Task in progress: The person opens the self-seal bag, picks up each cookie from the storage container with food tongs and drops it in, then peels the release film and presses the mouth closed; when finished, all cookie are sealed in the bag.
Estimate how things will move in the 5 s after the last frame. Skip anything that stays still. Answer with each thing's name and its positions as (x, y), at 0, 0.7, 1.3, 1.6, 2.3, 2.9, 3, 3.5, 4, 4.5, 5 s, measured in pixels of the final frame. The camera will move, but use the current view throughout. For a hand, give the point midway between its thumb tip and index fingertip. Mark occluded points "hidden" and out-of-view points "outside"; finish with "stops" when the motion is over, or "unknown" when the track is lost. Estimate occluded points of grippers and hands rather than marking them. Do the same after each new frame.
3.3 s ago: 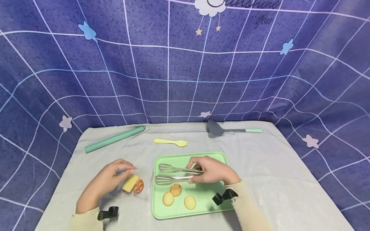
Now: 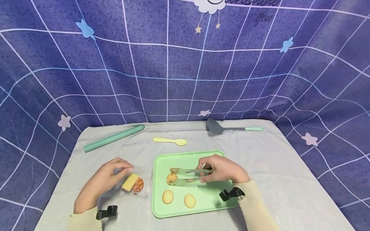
metal food tongs: (194, 175) (173, 177) (162, 177) (168, 174) (206, 183) (209, 172) (210, 168) (212, 174) (218, 170) (214, 173) (212, 173)
chocolate chip cookie: (172, 179) (148, 181) (141, 184) stops
round yellow cookie: (190, 201) (190, 201) (190, 201) (190, 201) (191, 202) (191, 186) (190, 182) (191, 181) (191, 177) stops
right hand: (197, 177) (176, 180) (164, 178) (171, 176) (209, 184) (211, 174) (211, 172) (215, 176) (219, 173) (216, 175) (215, 176)

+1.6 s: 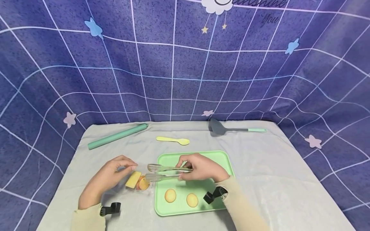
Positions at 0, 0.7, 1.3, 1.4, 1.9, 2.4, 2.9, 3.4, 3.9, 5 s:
metal food tongs: (172, 173) (209, 183) (212, 172) (213, 168) (215, 174) (221, 170) (217, 172) (215, 172) (211, 173) (165, 171)
round yellow cookie: (192, 200) (193, 201) (194, 185) (193, 181) (194, 181) (194, 176) (194, 176) (193, 175) (188, 175) (141, 176)
right hand: (175, 175) (212, 183) (214, 174) (214, 172) (218, 176) (223, 173) (219, 175) (218, 175) (213, 176) (168, 173)

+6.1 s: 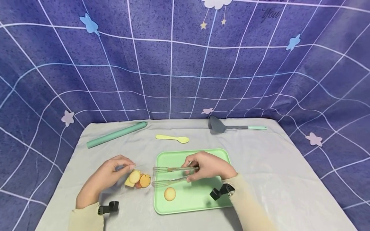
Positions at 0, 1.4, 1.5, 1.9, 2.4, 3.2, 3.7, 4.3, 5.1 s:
metal food tongs: (179, 174) (193, 181) (193, 180) (198, 175) (193, 177) (194, 175) (195, 174) (193, 174) (186, 175)
round yellow cookie: (170, 194) (171, 189) (171, 189) (170, 184) (170, 183) (171, 178) (172, 177) (172, 178) (163, 178)
right hand: (182, 176) (196, 183) (196, 183) (199, 178) (196, 180) (196, 177) (197, 176) (196, 176) (188, 177)

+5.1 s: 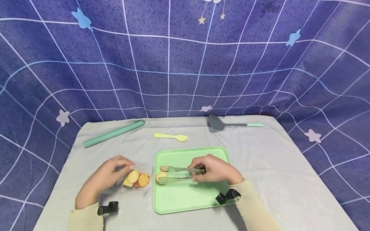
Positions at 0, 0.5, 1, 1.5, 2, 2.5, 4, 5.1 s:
metal food tongs: (185, 174) (167, 171) (172, 167) (213, 155) (251, 174) (251, 175) stops
round yellow cookie: (162, 178) (145, 174) (147, 175) (147, 175) (147, 175) (147, 175) hidden (149, 177)
rectangular yellow biscuit: (128, 182) (128, 182) (128, 182) (128, 182) (128, 182) (128, 182) (128, 178) (132, 174)
left hand: (130, 167) (129, 167) (129, 166) (130, 166) (131, 166) (130, 166) (125, 163) (126, 161)
right hand: (187, 176) (171, 173) (175, 170) (209, 154) (246, 168) (247, 171) (137, 178) (151, 178)

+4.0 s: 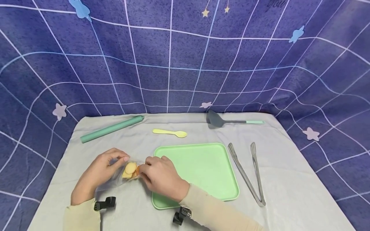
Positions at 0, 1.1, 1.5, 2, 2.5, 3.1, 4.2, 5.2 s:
clear self-seal bag: (128, 172) (136, 173) (135, 173) (136, 174) (137, 173) (138, 172) (143, 172) (145, 171)
round yellow cookie: hidden (148, 174) (147, 173) (148, 173) (148, 172) (147, 165) hidden hidden
rectangular yellow biscuit: (127, 174) (131, 170) (130, 169) (130, 171) (130, 171) (131, 168) hidden hidden
left hand: (124, 159) (125, 157) (129, 158) (141, 158) (138, 159) (134, 150) (144, 155) (145, 155)
right hand: (136, 174) (150, 174) (144, 179) (144, 181) (147, 181) (146, 177) (148, 152) (164, 151)

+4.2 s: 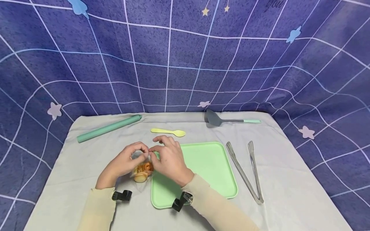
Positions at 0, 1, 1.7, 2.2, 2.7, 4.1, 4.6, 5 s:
clear self-seal bag: (142, 172) (143, 171) (141, 167) (140, 168) (141, 168) (154, 171) (155, 167) (179, 131)
thin clear release film strip: hidden (165, 161) (218, 203) (225, 214) stops
left hand: (143, 155) (143, 155) (135, 147) (136, 147) (136, 148) (145, 156) (136, 138) (143, 140)
right hand: (146, 152) (163, 151) (222, 201) (238, 199) (165, 166) (147, 154) (152, 148) (175, 117)

